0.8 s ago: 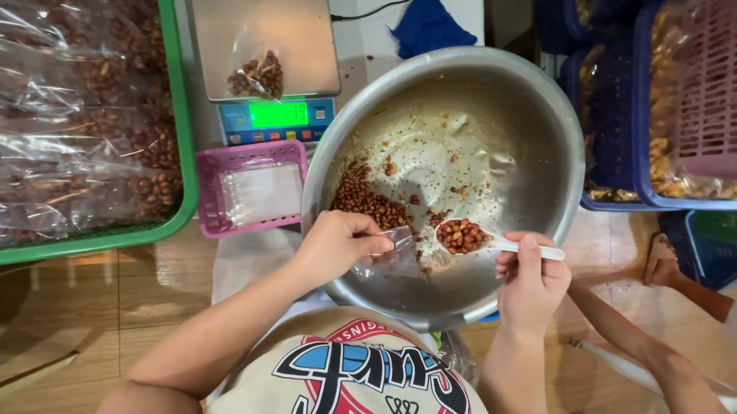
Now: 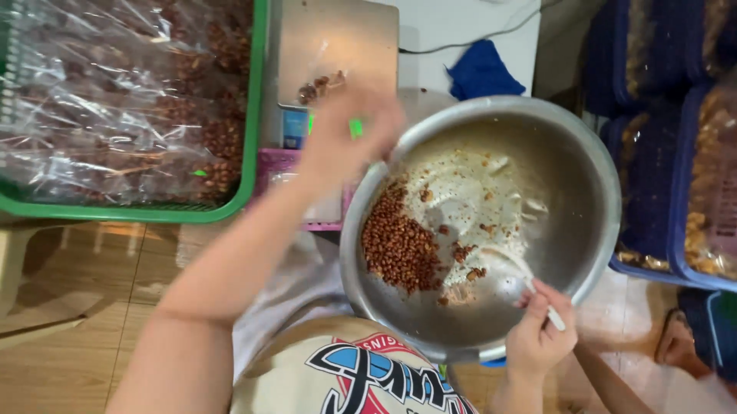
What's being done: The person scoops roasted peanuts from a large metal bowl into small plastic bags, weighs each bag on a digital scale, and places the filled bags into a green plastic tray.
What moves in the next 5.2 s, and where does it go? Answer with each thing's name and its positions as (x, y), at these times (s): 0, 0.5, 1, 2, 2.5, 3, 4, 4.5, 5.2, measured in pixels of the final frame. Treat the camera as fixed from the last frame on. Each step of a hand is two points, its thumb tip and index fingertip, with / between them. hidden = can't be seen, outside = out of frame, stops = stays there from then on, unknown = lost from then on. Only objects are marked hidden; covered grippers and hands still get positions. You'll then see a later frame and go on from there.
white plastic spoon: (524, 282) (493, 276) (467, 279) (430, 262) (521, 287) (482, 270) (438, 251) (434, 245) (511, 245)
small clear peanut bag: (321, 80) outside hidden hidden hidden hidden hidden hidden hidden
small clear peanut bag: (389, 144) (325, 88) (325, 88) (325, 88) (325, 88) (325, 88) (344, 8) (398, 161) (430, 238)
small clear peanut bag: hidden hidden hidden (329, 163) (436, 280) (447, 274) (339, 86) stops
left hand: (399, 119)/(395, 130) outside unknown
right hand: (543, 296)/(536, 287) (518, 289)/(512, 280) (479, 278)/(480, 275) (452, 257)/(442, 257) (561, 290)/(543, 285) (496, 280)/(487, 276) (456, 252)/(448, 248) (451, 248)/(441, 245) (537, 268)/(529, 258)

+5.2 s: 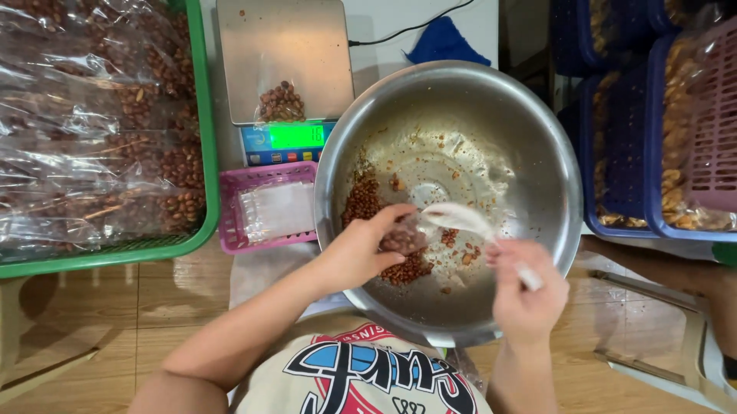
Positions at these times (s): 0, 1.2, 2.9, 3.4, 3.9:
white plastic spoon: (480, 232) (422, 230) hidden hidden (435, 274)
large metal bowl: (449, 202) (449, 202) (449, 202) (449, 202) (460, 234)
small clear peanut bag: (403, 233) (306, 80) (283, 98) stops
small clear peanut bag: (281, 98) hidden outside (17, 6) (17, 6)
left hand: (402, 262)/(411, 209) (285, 71)/(275, 50) outside (240, 146)/(240, 143) (350, 285)/(346, 243)
right hand: (507, 252)/(499, 242) (443, 229)/(433, 225) unknown

